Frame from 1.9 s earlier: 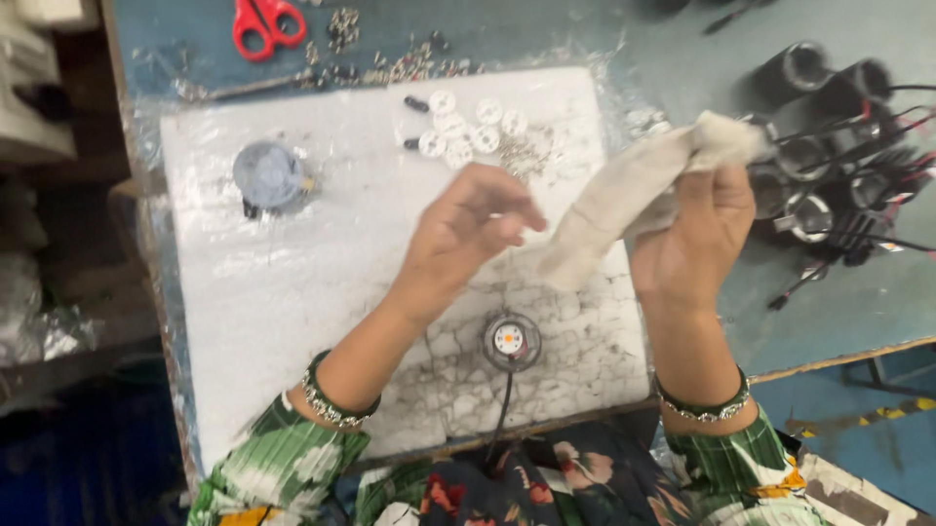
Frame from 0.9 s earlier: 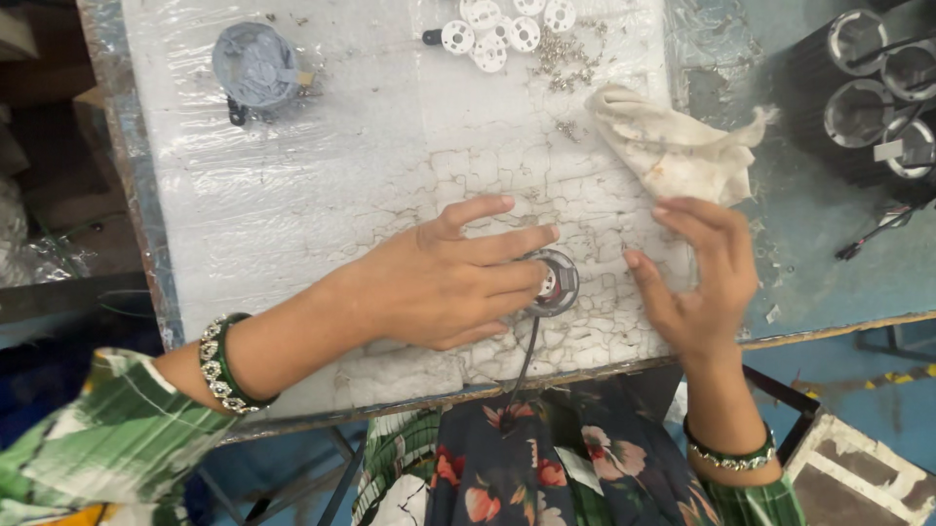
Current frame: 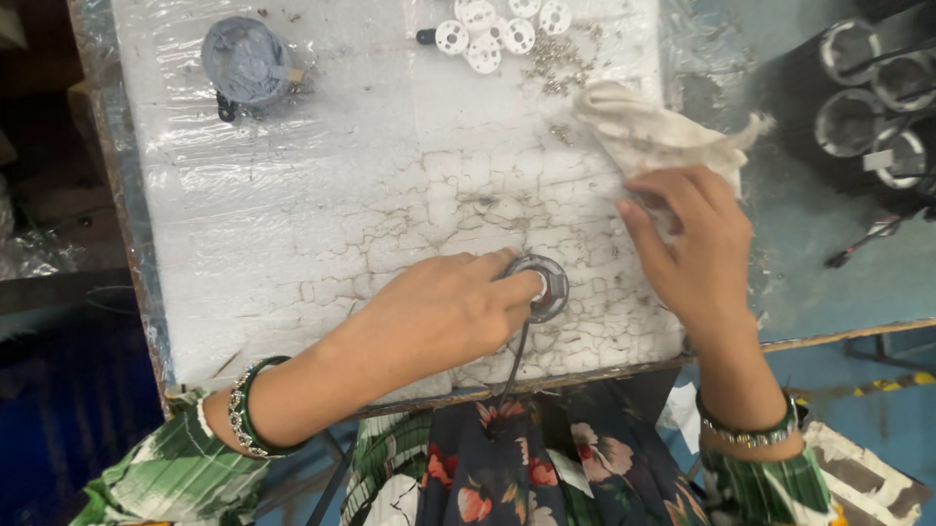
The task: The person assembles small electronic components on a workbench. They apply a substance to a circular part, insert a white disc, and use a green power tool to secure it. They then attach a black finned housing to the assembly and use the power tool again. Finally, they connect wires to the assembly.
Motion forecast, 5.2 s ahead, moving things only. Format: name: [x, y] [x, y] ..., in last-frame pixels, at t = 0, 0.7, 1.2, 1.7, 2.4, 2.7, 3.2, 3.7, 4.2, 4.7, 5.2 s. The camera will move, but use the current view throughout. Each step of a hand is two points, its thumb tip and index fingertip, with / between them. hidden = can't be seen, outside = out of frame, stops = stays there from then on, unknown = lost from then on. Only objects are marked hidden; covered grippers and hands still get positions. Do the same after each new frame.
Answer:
left hand: [509, 315]/[503, 303] [503, 310]/[512, 297] [494, 316]/[504, 296] [508, 306]/[508, 294] [504, 295]/[509, 292] [503, 297]/[504, 292] [491, 306]/[499, 295] [490, 312]/[498, 292] [485, 301]/[494, 291] [505, 307]/[511, 294] [515, 306]/[518, 287]
right hand: [628, 203]/[636, 186] [562, 154]/[573, 146] [576, 125]/[582, 121] outside outside outside outside outside outside outside unknown

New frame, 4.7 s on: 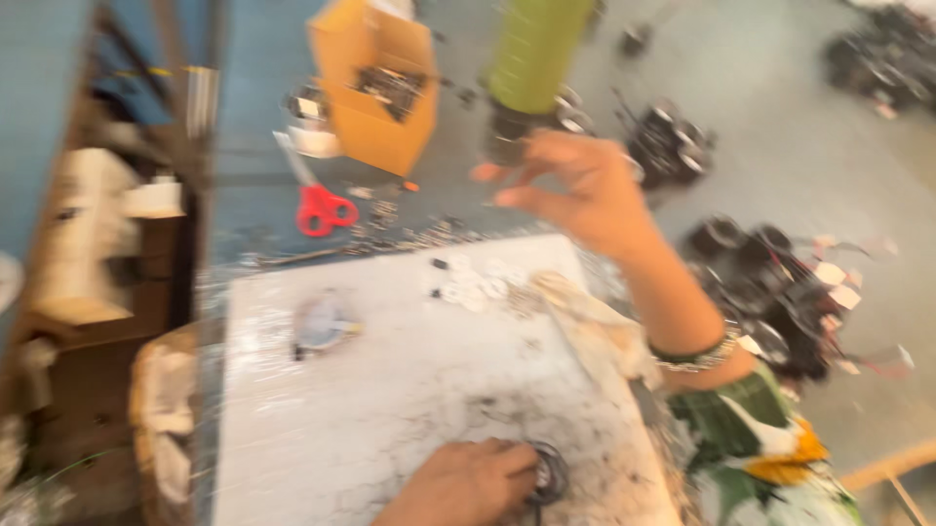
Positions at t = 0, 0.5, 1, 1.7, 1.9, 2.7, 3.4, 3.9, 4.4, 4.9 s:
green electric screwdriver: [537, 51] [459, 26] [661, 264] [753, 478] [752, 477] [719, 455] [771, 422] [837, 440] [882, 430] [785, 347]
left hand: [515, 503]/[519, 489] [525, 500]/[525, 480] [514, 490]/[528, 480] [519, 488]/[539, 488] [516, 482]/[541, 485] [525, 491]/[532, 487] [519, 440]/[519, 413] [494, 370]/[485, 367] [533, 339]/[529, 335] [532, 385]/[534, 375]
right hand: [507, 192]/[506, 161] [540, 35]/outside [782, 256]/[738, 193] outside/[773, 450] outside/[769, 436] outside/[711, 370] [913, 454]/[786, 313] outside/[820, 369] [935, 510]/[792, 367] outside/[749, 301]

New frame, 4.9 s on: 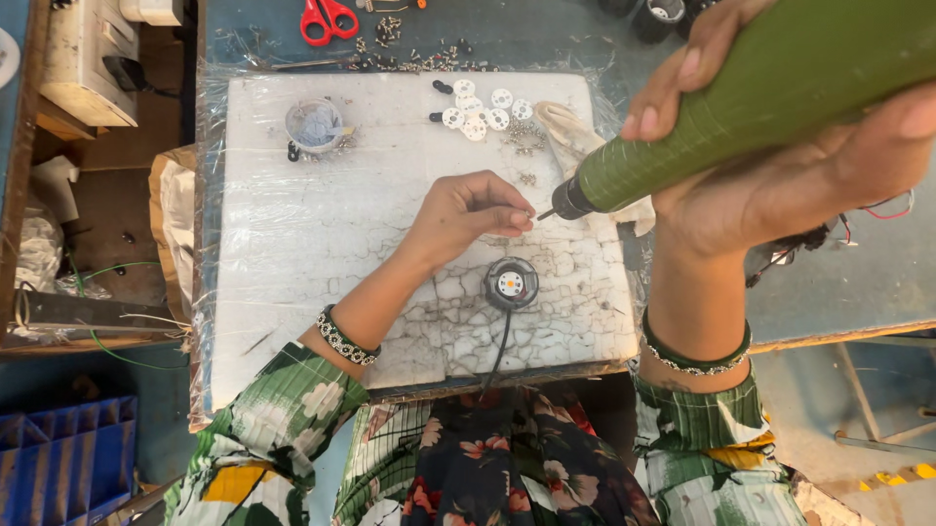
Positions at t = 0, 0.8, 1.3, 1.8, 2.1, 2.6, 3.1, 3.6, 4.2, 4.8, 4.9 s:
black finned LED housing with cable: [510, 283] [510, 283] [510, 283] [508, 290] [511, 295] [517, 295] [515, 298] [516, 301] [513, 300] [499, 301] [498, 302]
green electric screwdriver: [760, 95] [737, 107] [824, 102] [752, 160] [765, 197] [725, 205] [698, 220] [694, 239] [652, 183] [714, 60] [712, 41]
left hand: [519, 214]/[523, 207] [527, 221]/[532, 196] [468, 263]/[472, 253] [513, 324]/[501, 243] [498, 328]/[516, 263] [503, 288]/[517, 262] [508, 299]/[521, 276] [512, 303]/[523, 271] [506, 296]/[517, 266] [490, 299]/[505, 268] [486, 299]/[504, 268]
right hand: [931, 148]/[739, 62] [877, 156]/[708, 81] [898, 148]/[789, 26] [850, 175]/[739, 113] [898, 251]/[720, 153] [869, 285]/[706, 170] [851, 296]/[704, 159] [820, 323]/[706, 165] [694, 248]/[565, 150] [773, 143]/[596, 54] [784, 131]/[602, 38]

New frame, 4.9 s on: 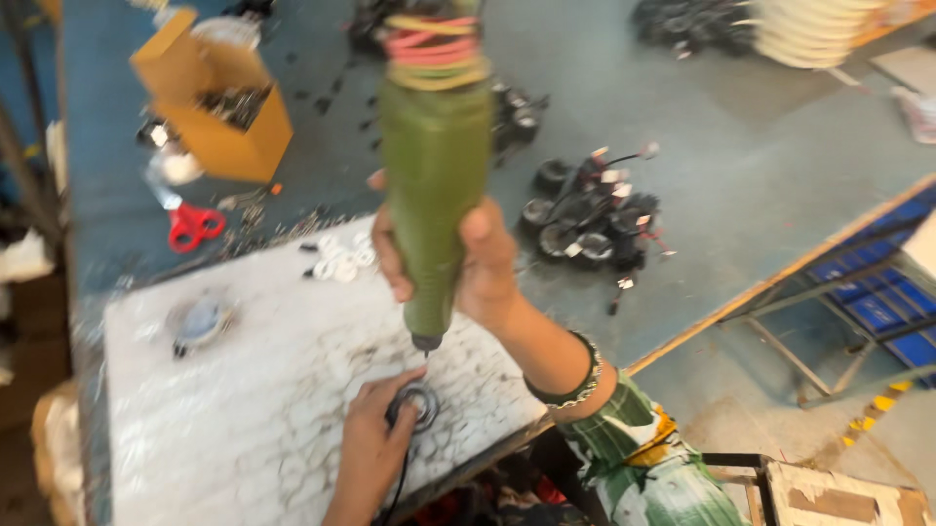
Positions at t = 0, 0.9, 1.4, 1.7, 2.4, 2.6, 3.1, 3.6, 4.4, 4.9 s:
black finned LED housing with cable: [415, 406] [425, 365] [434, 375] [436, 357] [447, 354] stops
green electric screwdriver: [436, 183] [491, 212] [552, 195] [586, 225] [568, 244] [571, 250] [563, 251] [556, 241] [556, 247] [537, 233]
left hand: [411, 407]/[418, 372] [442, 400]/[432, 327] [456, 399]/[435, 345] [456, 382]/[431, 330] [470, 383]/[447, 325] stops
right hand: [487, 225]/[381, 194] [532, 233]/[446, 201] [533, 232]/[457, 183] [603, 234]/[498, 169] [602, 267]/[507, 202] [609, 270]/[515, 203] [568, 273]/[496, 219] [568, 266]/[486, 212] [586, 267]/[486, 202] [565, 237]/[450, 221]

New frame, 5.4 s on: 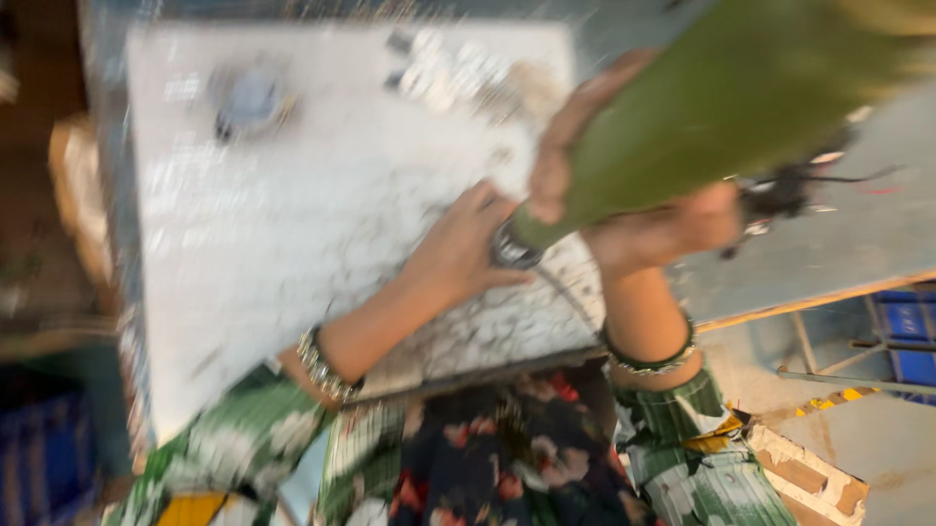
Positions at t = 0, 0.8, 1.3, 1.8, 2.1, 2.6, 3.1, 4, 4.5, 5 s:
black finned LED housing with cable: [513, 247] [507, 251] [519, 215] [547, 224] [517, 218] [490, 248] [489, 249] [486, 248] [479, 248] [471, 257]
green electric screwdriver: [695, 124] outside hidden hidden hidden outside hidden hidden hidden hidden
small black oval clip: [399, 42] [399, 42] [399, 42] [399, 42] [399, 42] [399, 42] [399, 42] [399, 42] [388, 108] [378, 165]
white plastic disc with holes: [424, 45] [424, 45] [424, 45] [424, 45] [424, 45] [424, 45] [424, 45] [424, 45] [383, 29] [371, 10]
left hand: [529, 283]/[523, 212] [515, 285]/[525, 220] [526, 248]/[504, 192] [547, 270]/[532, 197] [513, 262]/[522, 201] [483, 244]/[476, 228] [476, 226]/[460, 214] [426, 140]/[421, 126] [392, 69]/[389, 58] [401, 169]/[397, 159]
right hand: [736, 172]/[596, 77] outside [553, 328]/[564, 291] [538, 268]/[578, 195] [509, 257]/[530, 191] [482, 282]/[504, 200] [486, 284]/[495, 215] [474, 289]/[474, 224] [468, 287]/[469, 224] [464, 296]/[463, 233]

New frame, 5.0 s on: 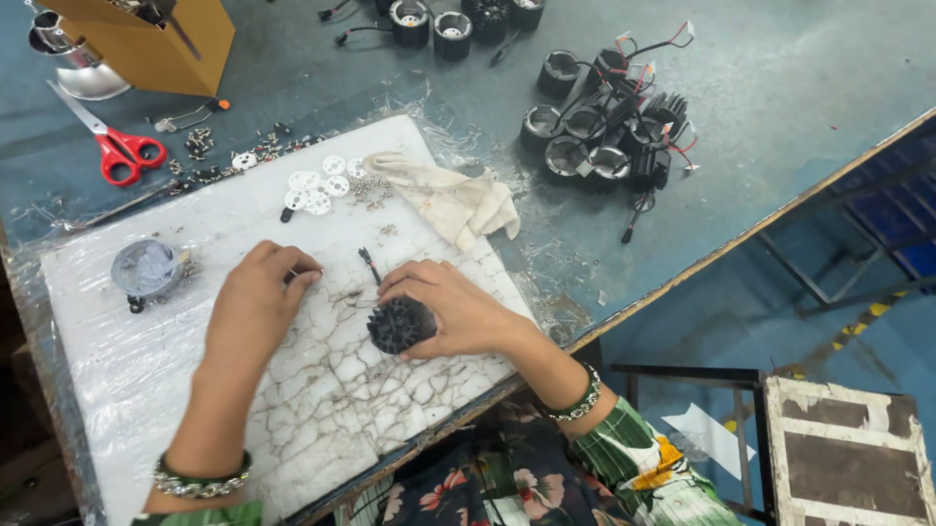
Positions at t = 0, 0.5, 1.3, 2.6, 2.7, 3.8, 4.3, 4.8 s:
black finned LED housing with cable: [401, 324] [411, 321] [416, 319] [407, 323] [408, 322] [416, 315] stops
green electric screwdriver: hidden hidden hidden hidden hidden [275, 34] [251, 44] hidden
small black oval clip: [290, 276] [316, 285] hidden hidden hidden hidden hidden hidden
left hand: [316, 271]/[311, 263] [320, 292]/[319, 284] [395, 335]/[398, 330] [411, 360]/[404, 326] [412, 360]/[405, 327] [423, 351]/[418, 317] stops
right hand: [408, 361]/[384, 306] [417, 363]/[390, 304] [418, 359]/[394, 301] [422, 231]/[416, 224] [419, 232]/[416, 224] [262, 66]/[251, 41] [229, 91]/[214, 65] unknown

